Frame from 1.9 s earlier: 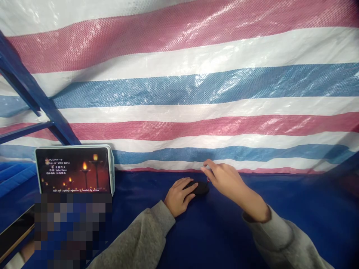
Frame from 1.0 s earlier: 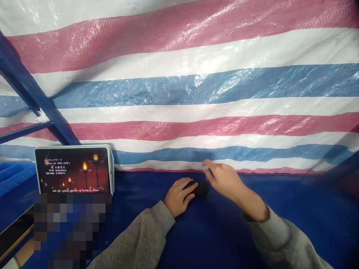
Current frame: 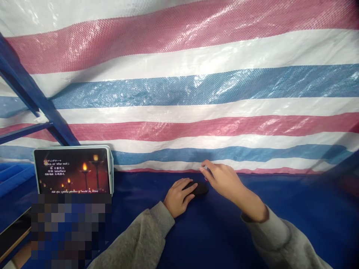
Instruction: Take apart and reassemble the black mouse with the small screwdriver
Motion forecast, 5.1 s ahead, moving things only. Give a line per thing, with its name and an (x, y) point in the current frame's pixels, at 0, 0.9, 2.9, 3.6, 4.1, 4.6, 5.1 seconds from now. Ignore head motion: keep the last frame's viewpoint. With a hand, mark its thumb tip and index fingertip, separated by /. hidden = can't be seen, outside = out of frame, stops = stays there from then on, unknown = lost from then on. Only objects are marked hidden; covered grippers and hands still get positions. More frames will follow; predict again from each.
small red and clear screwdriver: (206, 174) (205, 174) hidden (214, 178) (198, 214) (194, 215) (194, 215)
left hand: (194, 195)/(198, 185) (194, 195)/(198, 185) (196, 197)/(203, 186) (196, 199)/(203, 187) (194, 190)/(196, 182) (191, 186)/(195, 181) (189, 188)/(194, 188)

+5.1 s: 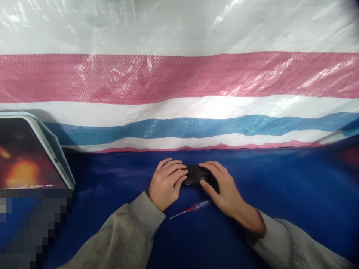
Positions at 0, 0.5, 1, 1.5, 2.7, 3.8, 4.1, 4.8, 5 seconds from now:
small red and clear screwdriver: (192, 208) (192, 208) (192, 208) (192, 208) (203, 207) (216, 163) (216, 166) stops
left hand: (184, 174)/(191, 173) (184, 174)/(192, 173) (184, 175)/(192, 173) (189, 180)/(194, 171) (190, 179)/(196, 166) (193, 183)/(202, 170) (194, 184)/(201, 170) stops
right hand: (204, 181)/(200, 167) (203, 181)/(200, 167) (203, 181)/(200, 167) (202, 181)/(200, 167) (221, 199)/(214, 200) (215, 151)/(217, 156) (218, 160)/(204, 158) (220, 158)/(205, 153) (219, 158)/(204, 154)

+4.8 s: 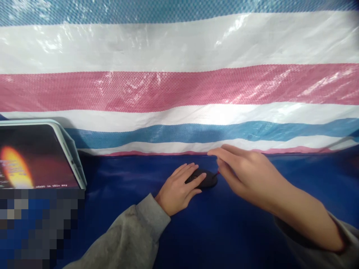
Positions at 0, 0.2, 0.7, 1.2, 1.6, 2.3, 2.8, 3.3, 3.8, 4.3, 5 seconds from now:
right hand: (223, 162)/(209, 157) (222, 162)/(208, 158) (223, 161)/(210, 158) (223, 162)/(209, 158) (223, 163)/(211, 159) (224, 163)/(210, 159) (223, 161)/(210, 158) (221, 161)/(209, 158) (220, 159)/(208, 151) (222, 158)/(209, 147) (224, 156)/(212, 148)

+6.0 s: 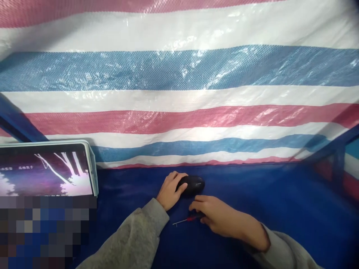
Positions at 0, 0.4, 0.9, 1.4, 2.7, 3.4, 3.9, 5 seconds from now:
black computer mouse: (191, 185) (193, 187) (192, 191) stops
black mouse top cover: (191, 183) (193, 184) (193, 187) (192, 179) (185, 172) stops
small green and brown circuit board: hidden hidden hidden (190, 191) (192, 177) (194, 181) (191, 176) (194, 183)
left hand: (187, 183)/(189, 177) (186, 183)/(190, 176) (188, 199)/(188, 176) (184, 185)/(182, 170) (187, 182)/(189, 171) (188, 186)/(189, 172) (187, 181)/(186, 169) (189, 188)/(192, 179)
right hand: (204, 219)/(192, 216) (194, 192)/(190, 177) (194, 196)/(191, 181) (201, 178)/(196, 170) (198, 182)/(197, 171) (201, 182)/(199, 182) (199, 183)/(199, 171) (202, 182)/(200, 188)

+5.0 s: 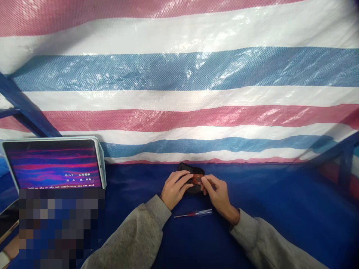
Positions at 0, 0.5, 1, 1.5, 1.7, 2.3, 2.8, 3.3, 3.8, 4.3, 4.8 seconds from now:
black mouse top cover: (190, 169) (191, 171) (191, 171) (191, 171) (191, 172) (194, 169) (196, 176) (194, 182) (192, 183) stops
small green and brown circuit board: (196, 179) (193, 186) (193, 187) (192, 185) (191, 188) (192, 187) (193, 189) hidden hidden hidden hidden
left hand: (191, 184)/(193, 175) (188, 186)/(191, 183) (187, 187)/(190, 182) (186, 187)/(189, 182) (186, 187)/(188, 182) (188, 185)/(187, 174) (190, 184)/(185, 168) (190, 195)/(187, 166) (190, 195)/(188, 168) (191, 191)/(188, 169) (191, 188)/(193, 177)
right hand: (204, 179)/(201, 184) (207, 177)/(201, 179) (207, 178)/(201, 180) (207, 178)/(201, 180) (207, 177)/(202, 179) (206, 170)/(205, 170) (202, 179)/(199, 168) (200, 190)/(192, 174) (198, 191)/(190, 178) (204, 191)/(192, 174) (203, 197)/(205, 194)

